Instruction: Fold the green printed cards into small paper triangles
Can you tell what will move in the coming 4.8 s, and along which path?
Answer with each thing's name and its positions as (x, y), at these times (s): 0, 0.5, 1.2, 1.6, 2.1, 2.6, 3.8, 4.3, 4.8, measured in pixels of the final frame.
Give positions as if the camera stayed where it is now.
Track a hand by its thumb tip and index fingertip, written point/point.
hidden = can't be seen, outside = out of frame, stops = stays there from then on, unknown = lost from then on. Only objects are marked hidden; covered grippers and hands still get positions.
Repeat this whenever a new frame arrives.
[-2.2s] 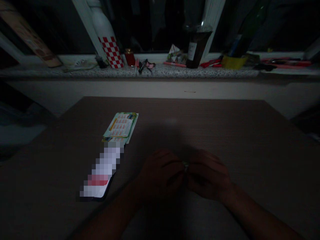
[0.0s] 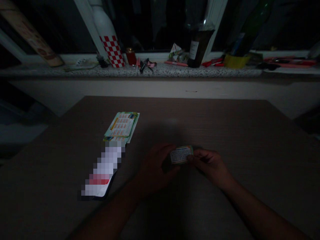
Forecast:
folded green printed card: (182, 155) (183, 156) (183, 154) (184, 153) (184, 153) (183, 154) (180, 159) stops
left hand: (177, 167)/(177, 148) (181, 169)/(178, 152) (181, 166)/(177, 152) (179, 162)/(176, 147) (171, 158)/(171, 138) (167, 164)/(177, 156) (172, 164)/(177, 161) (171, 167)/(176, 165) (176, 163)/(177, 162)
right hand: (188, 157)/(188, 162) (190, 154)/(189, 161) (186, 163)/(183, 158) (188, 158)/(189, 162) (190, 155)/(191, 160) (192, 153)/(190, 157) (189, 162)/(181, 154) (186, 166)/(177, 157) (188, 167)/(177, 156)

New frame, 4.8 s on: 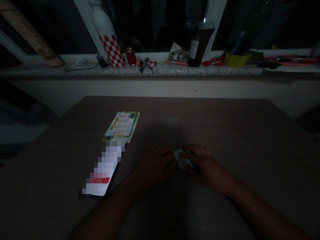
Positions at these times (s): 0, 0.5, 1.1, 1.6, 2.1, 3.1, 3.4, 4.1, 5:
left hand: (176, 163)/(177, 162) (179, 157)/(175, 157) (178, 157)/(175, 156) (178, 156)/(174, 155) (178, 156)/(175, 155) (182, 164)/(174, 156) (182, 163)/(173, 155) (172, 158)/(169, 157) (176, 162)/(179, 160)

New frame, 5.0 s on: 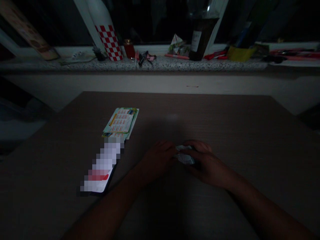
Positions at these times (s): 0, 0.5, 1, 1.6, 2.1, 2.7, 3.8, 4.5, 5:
folded green printed card: (184, 155) (185, 153) (187, 155) (189, 157) (193, 162) (188, 161) (188, 155) stops
left hand: (176, 159)/(179, 156) (178, 158)/(179, 155) (181, 159)/(182, 158) (188, 166)/(186, 168) (191, 170)/(187, 172) (170, 157)/(170, 159) (186, 167)/(184, 172) (177, 164)/(178, 167) (180, 164)/(180, 165)
right hand: (189, 165)/(179, 151) (189, 161)/(184, 154) (194, 161)/(193, 164) (192, 165)/(193, 171) unknown

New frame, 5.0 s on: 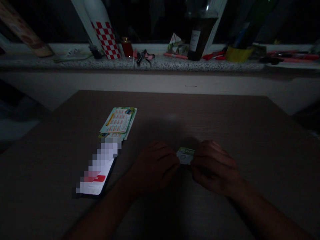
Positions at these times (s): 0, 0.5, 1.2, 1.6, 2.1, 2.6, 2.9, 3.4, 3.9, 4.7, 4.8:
folded green printed card: (185, 156) (186, 157) (186, 158) (188, 154) (186, 156) (185, 164) (180, 162) (184, 169) (189, 161) stops
left hand: (178, 165)/(178, 166) (185, 170)/(183, 171) (167, 161)/(168, 163) (173, 163)/(175, 152) (176, 165)/(178, 167) (180, 163)/(176, 153) (176, 157)/(174, 151) (181, 163)/(179, 156) (173, 156)/(180, 157) (181, 161)/(186, 168) (181, 161)/(185, 168)

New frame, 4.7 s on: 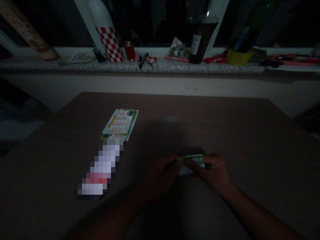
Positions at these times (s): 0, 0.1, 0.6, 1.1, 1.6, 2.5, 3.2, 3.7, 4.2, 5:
folded green printed card: (190, 164) (190, 164) (190, 165) (190, 166) (190, 166) (188, 157) (186, 153) (184, 154) (183, 155) (180, 152)
left hand: (182, 162)/(187, 170) (182, 163)/(186, 170) (182, 165)/(185, 171) (181, 165)/(184, 173) (182, 165)/(184, 172) (177, 155)/(183, 162) (176, 153)/(182, 154) (174, 152)/(180, 155) (175, 154)/(181, 155) (172, 151)/(177, 154)
right hand: (186, 162)/(190, 173) (186, 162)/(191, 174) (185, 163)/(191, 175) (186, 163)/(192, 176) (186, 163)/(191, 176) (186, 164)/(190, 159) (181, 163)/(180, 166) (184, 163)/(184, 169) (190, 160)/(193, 173) (197, 160)/(192, 151)

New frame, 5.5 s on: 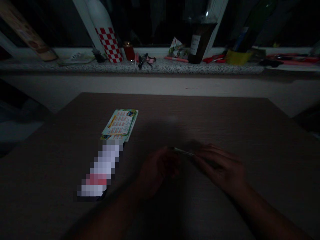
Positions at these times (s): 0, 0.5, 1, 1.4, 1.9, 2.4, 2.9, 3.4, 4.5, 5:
folded green printed card: (182, 151) (179, 154) (181, 153) (180, 158) (179, 157) (181, 157) (183, 155) (187, 159) (183, 157) (187, 154)
left hand: (170, 148)/(177, 158) (181, 154)/(180, 154) (177, 158)/(173, 146) (183, 163)/(184, 162) (183, 163)/(184, 163) (172, 152)/(173, 152) (174, 156)/(176, 149) (183, 163)/(184, 163) (175, 151)/(172, 144) (176, 158)/(178, 157)
right hand: (197, 160)/(193, 157) (191, 156)/(192, 160) (193, 159)/(193, 160) (189, 168)/(188, 166) (189, 169)/(189, 168) (192, 169)/(191, 169) (194, 165)/(192, 164) (195, 162)/(193, 162) (190, 157)/(190, 156) (200, 146)/(195, 150)

